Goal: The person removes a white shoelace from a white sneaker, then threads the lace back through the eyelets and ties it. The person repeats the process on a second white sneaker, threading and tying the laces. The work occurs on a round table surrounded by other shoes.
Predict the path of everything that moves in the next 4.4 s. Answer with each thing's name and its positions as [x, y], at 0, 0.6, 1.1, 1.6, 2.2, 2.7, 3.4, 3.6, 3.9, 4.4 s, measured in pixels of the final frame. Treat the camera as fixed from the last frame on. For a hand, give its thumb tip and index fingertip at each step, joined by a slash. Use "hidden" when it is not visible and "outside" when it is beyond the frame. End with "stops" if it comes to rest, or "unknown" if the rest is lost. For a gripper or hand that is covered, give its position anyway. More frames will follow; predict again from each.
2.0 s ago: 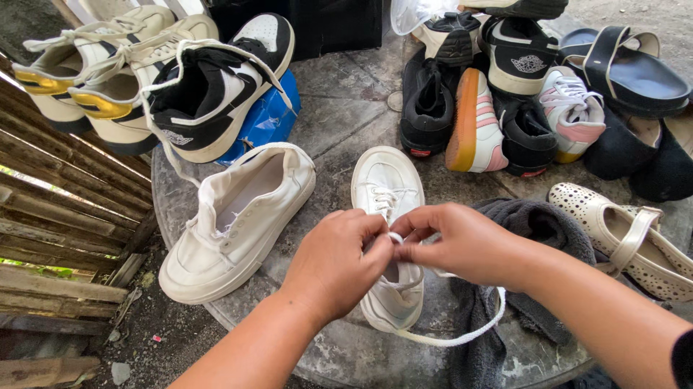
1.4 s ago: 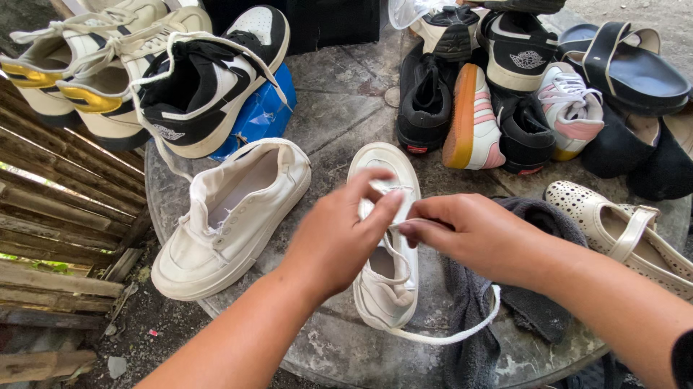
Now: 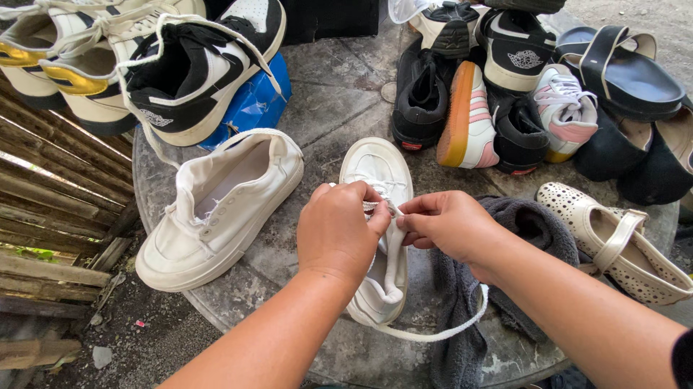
white canvas sneaker: [379, 229] [381, 228] [381, 227] [384, 228] [381, 222] [394, 221] [387, 225] [387, 224] [383, 228] [378, 229]
white shoelace: [433, 337] [434, 337] [434, 334] [513, 206] [429, 198] [433, 260] [468, 271] [466, 267] [461, 263] [438, 242]
left hand: [384, 208]/[374, 209] [386, 217]/[374, 216] [390, 215]/[383, 209] [373, 208]/[364, 193] [369, 242]/[362, 192] [418, 233]/[390, 226] [387, 238]/[371, 208] [378, 229]/[368, 214] [373, 228]/[363, 216] [367, 228]/[360, 214]
right hand: [402, 220]/[397, 218] [402, 219]/[397, 218] [413, 197]/[407, 198] [683, 159]/[689, 151] [447, 199]/[451, 207] [437, 287]/[454, 293] [508, 235]/[511, 209] [482, 199]/[477, 193] [410, 184]/[396, 171] [375, 199]/[362, 200]

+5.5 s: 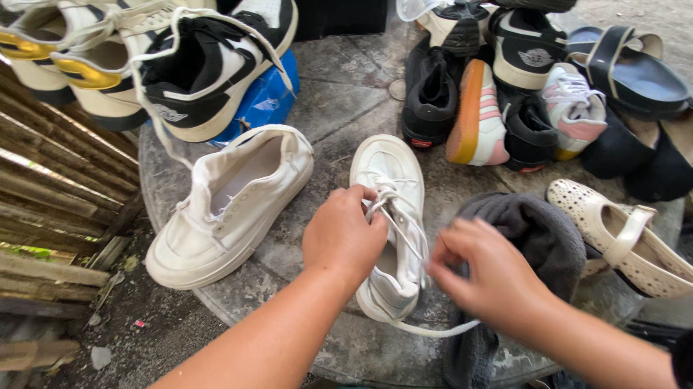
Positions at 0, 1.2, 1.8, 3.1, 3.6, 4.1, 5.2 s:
white canvas sneaker: [390, 227] [395, 230] [392, 232] [405, 225] stops
white shoelace: [409, 240] [411, 223] [423, 290] [402, 204] [399, 207] [417, 245] [408, 198]
left hand: [377, 214]/[370, 200] [383, 215]/[371, 198] [381, 221]/[373, 196] [400, 244]/[380, 199] [402, 241]/[380, 199] [407, 247]/[371, 204] [406, 228]/[381, 195]
right hand: [426, 271]/[440, 268] [427, 238]/[440, 240] [434, 316]/[447, 314] [414, 203]/[410, 196] [422, 211]/[415, 208] [434, 220]/[418, 193] [431, 215]/[438, 208]

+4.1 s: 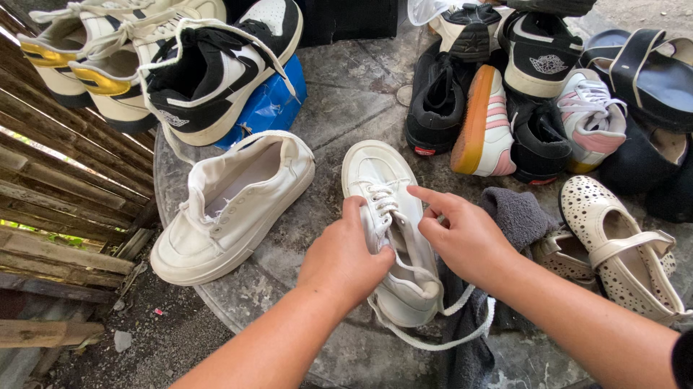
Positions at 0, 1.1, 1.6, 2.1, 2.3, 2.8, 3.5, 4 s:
white shoelace: [398, 249] [389, 201] [405, 205] [397, 201] [385, 204] [401, 224] [474, 199] [440, 210]
left hand: [387, 250]/[356, 205] [386, 231]/[362, 197] [398, 183]/[384, 197] [399, 221]/[366, 199] [384, 230]/[364, 219] [386, 229]/[368, 216] [380, 206]/[373, 237] [380, 227]/[366, 210]
right hand: [419, 225]/[406, 197] [413, 219]/[421, 213] [419, 220]/[426, 211] [422, 220]/[428, 209] [408, 226]/[406, 218] [421, 251]/[430, 250] [582, 189]/[587, 204] [380, 264]/[399, 259]

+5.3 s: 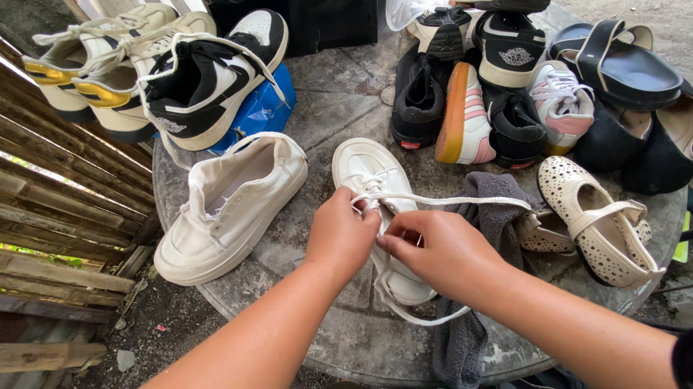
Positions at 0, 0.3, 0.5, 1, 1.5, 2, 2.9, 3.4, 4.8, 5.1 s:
white canvas sneaker: [383, 216] [388, 222] [389, 220] [391, 215] [400, 230] [400, 230] [390, 218] stops
white shoelace: [428, 201] [395, 205] [393, 203] [402, 197] [488, 111] [496, 171] [472, 273] [389, 257] [383, 205] [378, 205]
left hand: [373, 209]/[359, 207] [377, 225]/[363, 200] [371, 227]/[364, 206] [379, 216]/[385, 204] [449, 116]/[453, 99] [428, 205]/[411, 206] [390, 212]/[371, 184] [375, 212]/[368, 209] [376, 202]/[378, 212] [361, 156]/[359, 169]
right hand: [384, 245]/[399, 243] [402, 220]/[418, 207] [412, 220]/[425, 206] [412, 209]/[422, 195] [402, 167]/[405, 187] [570, 116]/[549, 123] [432, 175]/[415, 174] [397, 207]/[402, 203] [386, 202]/[397, 179] [383, 199]/[390, 177]

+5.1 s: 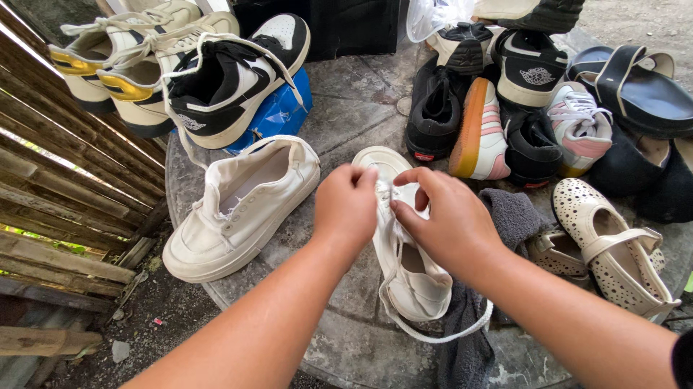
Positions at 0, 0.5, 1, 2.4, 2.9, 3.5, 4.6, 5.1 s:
white canvas sneaker: [401, 233] [413, 230] [417, 221] [414, 219] [401, 217] [396, 223] [401, 228] [401, 228]
white shoelace: [392, 216] [437, 202] [420, 211] [410, 164] [479, 183] [407, 195] [426, 232] [415, 161]
left hand: [379, 167]/[375, 179] [421, 247]/[389, 191] [406, 227]/[401, 191] [406, 105]/[403, 106] [397, 223]/[387, 197] [377, 219]/[369, 212] [410, 207]/[416, 215] [391, 147]/[395, 158]
right hand: [397, 210]/[405, 190] [476, 180]/[450, 194] [437, 158]/[418, 174] [428, 181]/[427, 177] [570, 150]/[547, 158] [386, 202]/[398, 201] [441, 246]/[450, 243] [442, 161]/[435, 189]

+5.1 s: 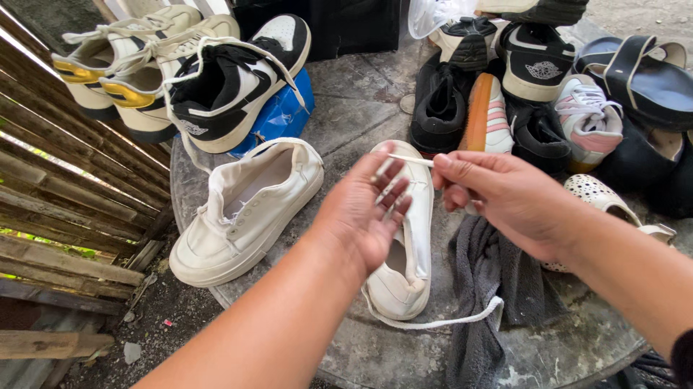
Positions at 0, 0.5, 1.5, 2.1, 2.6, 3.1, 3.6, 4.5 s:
white canvas sneaker: [403, 236] [403, 236] [399, 219] [399, 222] [400, 226] [416, 230] [405, 227] [400, 222]
white shoelace: [414, 160] [439, 165] [393, 169] [375, 178] [455, 213] [472, 261] [406, 202] [420, 319]
left hand: [389, 146]/[394, 157] [355, 177]/[343, 172] [399, 230]/[397, 219] [407, 201]/[403, 200] [388, 218]/[362, 177] [401, 226]/[378, 187] [388, 224]/[379, 182] [394, 251]/[387, 252]
right hand: [441, 159]/[435, 187] [540, 158]/[523, 169] [419, 208]/[421, 208] [411, 203]/[420, 196] [525, 189]/[504, 217] [514, 286]/[538, 297] [423, 221]/[427, 197] [428, 252]/[444, 261]

